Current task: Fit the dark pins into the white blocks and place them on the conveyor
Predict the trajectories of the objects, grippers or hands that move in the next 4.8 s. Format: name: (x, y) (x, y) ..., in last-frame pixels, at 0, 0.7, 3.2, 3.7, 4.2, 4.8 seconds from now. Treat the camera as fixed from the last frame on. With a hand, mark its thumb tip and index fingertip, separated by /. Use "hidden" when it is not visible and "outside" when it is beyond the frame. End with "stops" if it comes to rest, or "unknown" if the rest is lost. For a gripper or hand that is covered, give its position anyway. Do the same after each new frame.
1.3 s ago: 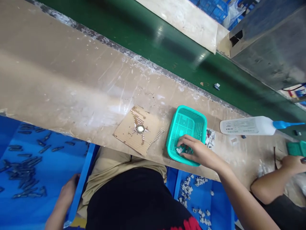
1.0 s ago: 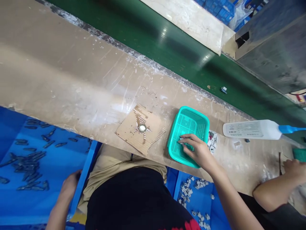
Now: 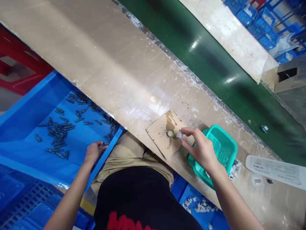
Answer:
small white block: (180, 135) (177, 132) (272, 128) stops
small white block: (209, 171) (209, 171) (209, 171) (215, 169) (211, 156) (214, 149)
dark pin: (103, 145) (115, 140) (263, 137) stops
left hand: (106, 147)/(106, 147) (118, 139)/(118, 137) unknown
right hand: (182, 139)/(181, 132) (178, 137)/(186, 133) (252, 114)/(262, 117) (218, 173)/(214, 170) (214, 159)/(212, 155) (217, 154)/(216, 145)

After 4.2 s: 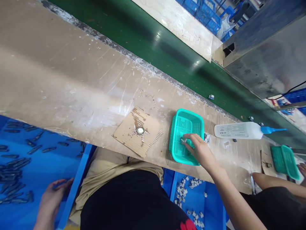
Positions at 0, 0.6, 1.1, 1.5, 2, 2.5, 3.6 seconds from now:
small white block: (184, 141) (180, 135) (145, 132) (140, 132) (140, 132) (140, 148) (195, 91)
dark pin: hidden (63, 172) (100, 160) (106, 159) (109, 157) (127, 154) (191, 92)
right hand: (185, 143)/(183, 140) (181, 139)/(180, 131) (145, 138)/(146, 126) (139, 134)/(136, 130) (139, 136)/(138, 130) (139, 157)/(143, 145) (191, 92)/(200, 87)

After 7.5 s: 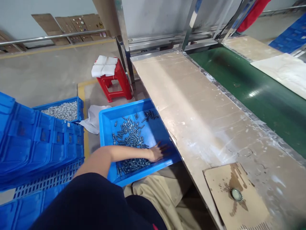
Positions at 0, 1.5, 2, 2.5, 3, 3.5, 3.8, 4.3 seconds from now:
left hand: (162, 161)/(164, 157) (156, 155)/(164, 154) unknown

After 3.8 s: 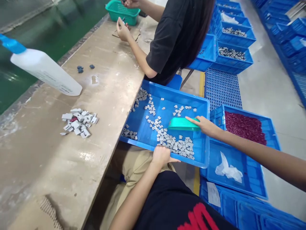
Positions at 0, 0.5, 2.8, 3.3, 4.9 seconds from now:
green plastic basket: (184, 124) (178, 139) (142, 106) (153, 127) (150, 101)
bunch of white blocks: (177, 144) (177, 146) (138, 108) (149, 123) (147, 102)
left hand: (181, 161)/(167, 155) (182, 161)/(167, 154) (136, 109)/(131, 109) (164, 124)/(163, 118) (139, 101)/(134, 100)
right hand: (198, 125)/(184, 119) (195, 140)/(181, 131) (145, 114)/(147, 98) (161, 136)/(158, 125) (151, 109)/(154, 96)

